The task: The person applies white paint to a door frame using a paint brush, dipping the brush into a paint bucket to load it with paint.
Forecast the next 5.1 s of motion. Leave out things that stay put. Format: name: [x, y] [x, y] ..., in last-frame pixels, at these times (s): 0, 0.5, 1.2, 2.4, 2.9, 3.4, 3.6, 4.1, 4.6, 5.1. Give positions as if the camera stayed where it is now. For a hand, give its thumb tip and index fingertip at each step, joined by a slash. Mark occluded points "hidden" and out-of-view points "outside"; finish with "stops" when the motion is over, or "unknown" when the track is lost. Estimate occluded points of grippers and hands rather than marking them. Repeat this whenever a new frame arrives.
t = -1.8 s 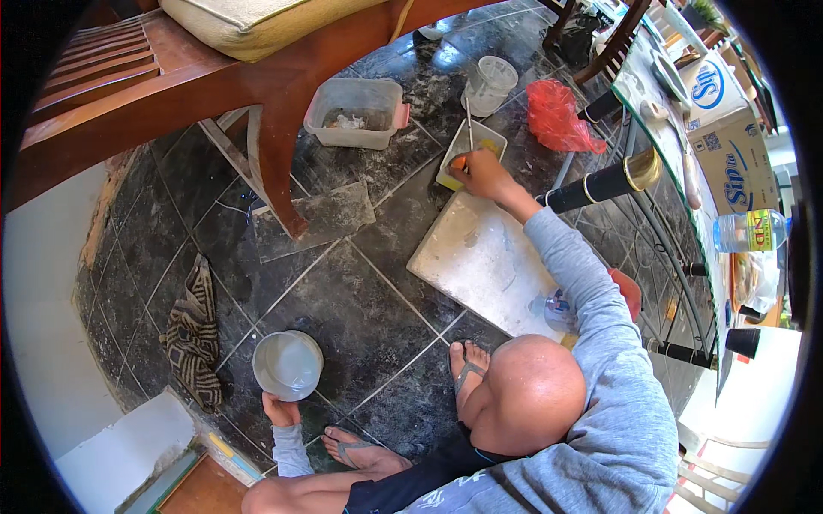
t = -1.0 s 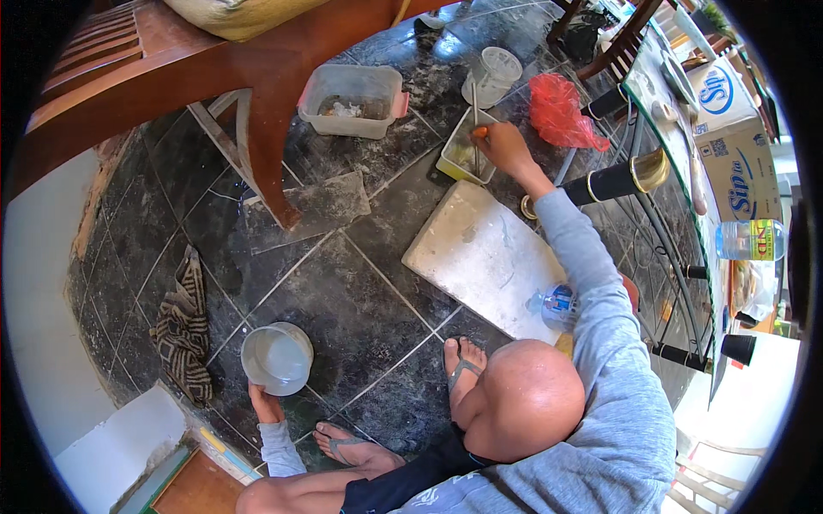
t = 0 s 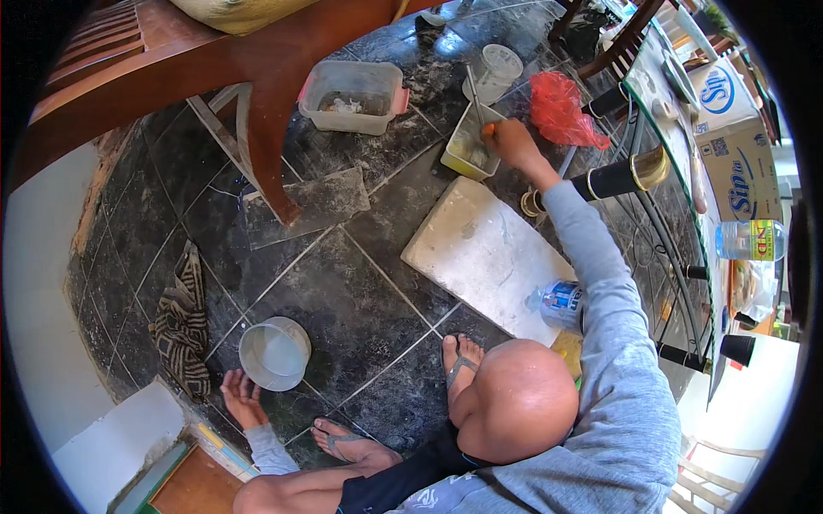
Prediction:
orange-handled paint brush: [487, 132] [471, 134] [488, 134] [474, 130] [496, 103] [488, 136] [487, 134] [520, 121] [527, 126] [510, 145]
striped rag: [181, 325] [181, 325] [181, 325] [181, 325] [181, 325] [181, 325] [181, 325] [181, 325] [190, 357] [190, 345]
left hand: [223, 386]/[230, 371] [190, 384]/[188, 381] [199, 365]/[181, 370] [199, 361]/[185, 361] [193, 373]/[182, 365] [197, 364]/[186, 359] [199, 363]/[187, 358] [194, 367]/[185, 361] [162, 392]/[166, 380] [181, 368]/[179, 371]
right hand: [481, 135]/[486, 137] [467, 136]/[476, 135] [481, 131]/[485, 131] [476, 131]/[478, 128] [492, 98]/[492, 100] [486, 141]/[494, 140] [485, 151]/[493, 149] [514, 114]/[521, 124] [520, 120]/[524, 128] [507, 142]/[510, 145]

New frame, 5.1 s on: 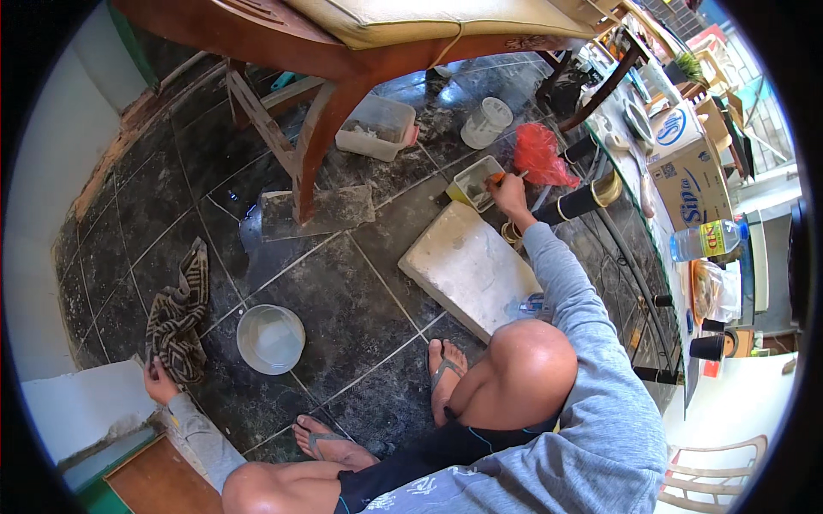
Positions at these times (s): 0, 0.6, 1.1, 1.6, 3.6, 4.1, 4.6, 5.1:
orange-handled paint brush: [492, 181] [455, 177] [169, 271] [201, 240] [224, 260] [173, 311] [192, 310] [177, 298]
striped rag: [177, 321] [182, 366] stops
grey piece of sandpaper: hidden hidden [182, 393] [168, 273] [209, 298] [161, 340] [174, 322] [158, 371]
left hand: [154, 356]/[150, 359] [154, 346]/[158, 337] [188, 391]/[182, 387] [153, 285]/[156, 288] [200, 298]/[199, 295] [154, 338]/[149, 327] [170, 321]/[169, 320] [138, 361]/[138, 343]
right hand: [490, 178]/[492, 182] [484, 161]/[481, 170] [163, 263]/[180, 267] [201, 224]/[207, 237] [222, 248]/[229, 254] [172, 297]/[173, 305] [188, 302]/[189, 308] [185, 282]/[182, 291]

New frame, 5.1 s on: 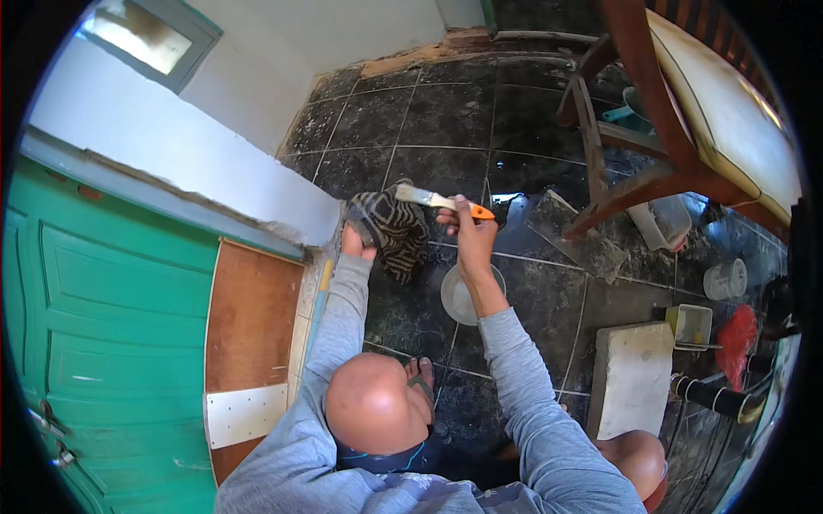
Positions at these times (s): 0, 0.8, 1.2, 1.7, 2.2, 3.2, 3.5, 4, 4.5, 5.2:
orange-handled paint brush: [442, 202] [452, 221] [422, 223] [418, 218] [427, 206] [417, 213] [404, 221] [418, 233] [431, 220] [417, 228]
grey piece of sandpaper: [364, 227] [377, 231] [392, 237] [381, 229] [364, 238] [362, 233] [369, 240] [382, 254] [394, 233] [374, 250]
left hand: [356, 207]/[368, 197] [372, 214]/[382, 211] [391, 221]/[396, 213] [381, 220]/[390, 211] [349, 231]/[359, 220] [348, 225]/[363, 215] unknown
right hand: [460, 198]/[449, 200] [462, 212]/[458, 216] [422, 216]/[421, 223] [428, 209]/[425, 224] [433, 195]/[433, 205] [425, 204]/[423, 214] [404, 217]/[404, 223] [419, 229]/[416, 231] [435, 214]/[429, 220] [421, 218]/[420, 225]

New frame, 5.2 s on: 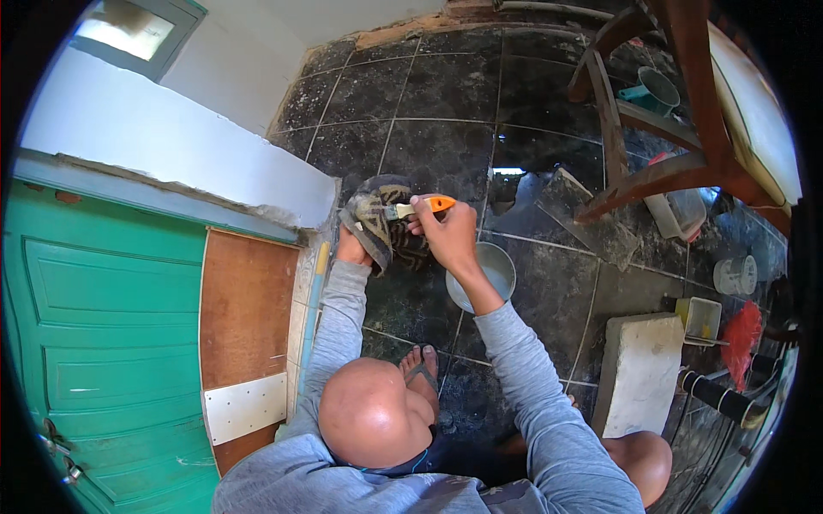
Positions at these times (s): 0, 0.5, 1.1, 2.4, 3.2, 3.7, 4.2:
round plastic paint bucket: [484, 276] [484, 276] [483, 269] [321, 143] hidden hidden hidden
orange-handled paint brush: [414, 208] [504, 168] [515, 218] [520, 135] hidden hidden hidden
grey piece of sandpaper: [366, 231] [293, 250] hidden hidden hidden hidden hidden
left hand: [363, 202]/[377, 197] [310, 241]/[301, 237] [446, 257]/[447, 262] [301, 187]/[333, 178] unknown
right hand: [418, 197]/[417, 205] [527, 162]/[525, 168] [534, 230]/[527, 220] [551, 138]/[534, 139] unknown

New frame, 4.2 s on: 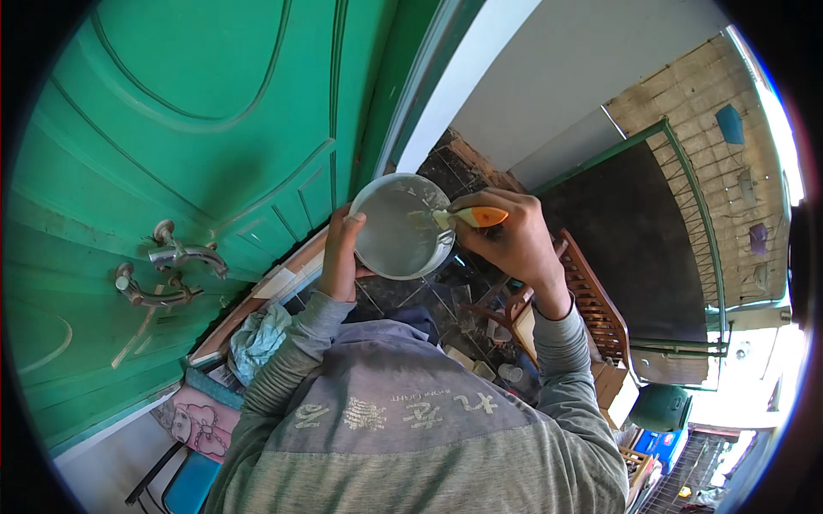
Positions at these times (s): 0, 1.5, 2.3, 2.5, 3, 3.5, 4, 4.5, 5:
round plastic paint bucket: [400, 227] [401, 178] [405, 196] [403, 183] [416, 171] [413, 179] [427, 193] [455, 195] [463, 188]
orange-handled paint brush: [459, 218] [493, 168] [484, 159] [496, 161] [499, 173] [496, 177] [504, 173] [519, 160] [521, 157]
left hand: [357, 216]/[362, 204] [348, 182]/[360, 181] [355, 181]/[371, 179] [346, 177]/[362, 176] [353, 167]/[367, 166] [347, 172]/[359, 167] [354, 181]/[366, 176] [373, 176]/[373, 170] [382, 167]/[380, 164]
right hand: [458, 230]/[460, 209] [524, 163]/[514, 166] [483, 167]/[482, 154] [505, 160]/[506, 154] [518, 169]/[514, 166] [509, 175]/[508, 173] [511, 168]/[507, 168] [527, 158]/[524, 157] [532, 155]/[526, 155]

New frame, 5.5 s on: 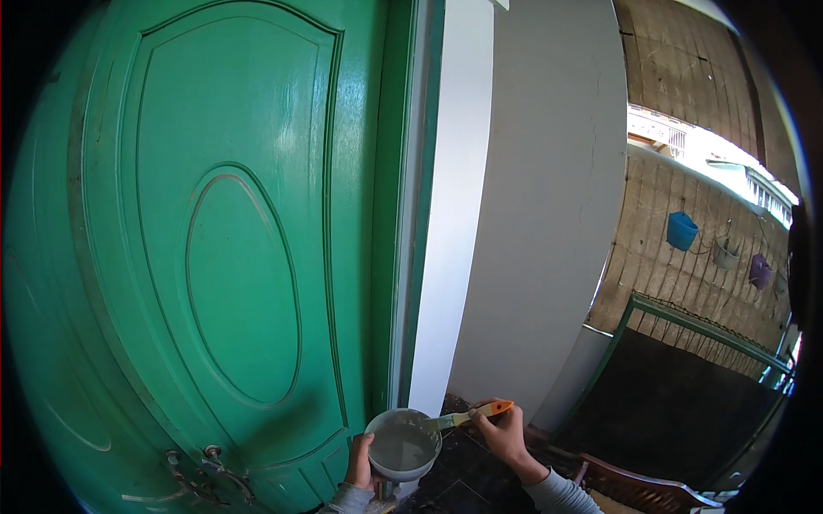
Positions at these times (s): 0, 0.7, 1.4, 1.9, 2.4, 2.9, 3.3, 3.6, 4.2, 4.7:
round plastic paint bucket: [403, 445] [380, 433] [372, 443] [375, 431] [381, 432] [393, 433] [393, 429] [391, 428] hidden hidden
orange-handled paint brush: [469, 415] [463, 332] [436, 138] [408, 17] [405, 17] [409, 11] [413, 6] [414, 17] [408, 11] outside
left hand: [369, 435]/[373, 434] [342, 420]/[355, 420] [335, 419]/[350, 422] [344, 404]/[360, 409] [348, 405]/[364, 409] [360, 407]/[376, 410] stops
right hand: [474, 413]/[475, 411] [482, 316]/[478, 318] outside [409, 6]/outside [400, 24]/[400, 19] outside outside [410, 23]/[414, 19] [399, 15]/[414, 8] outside

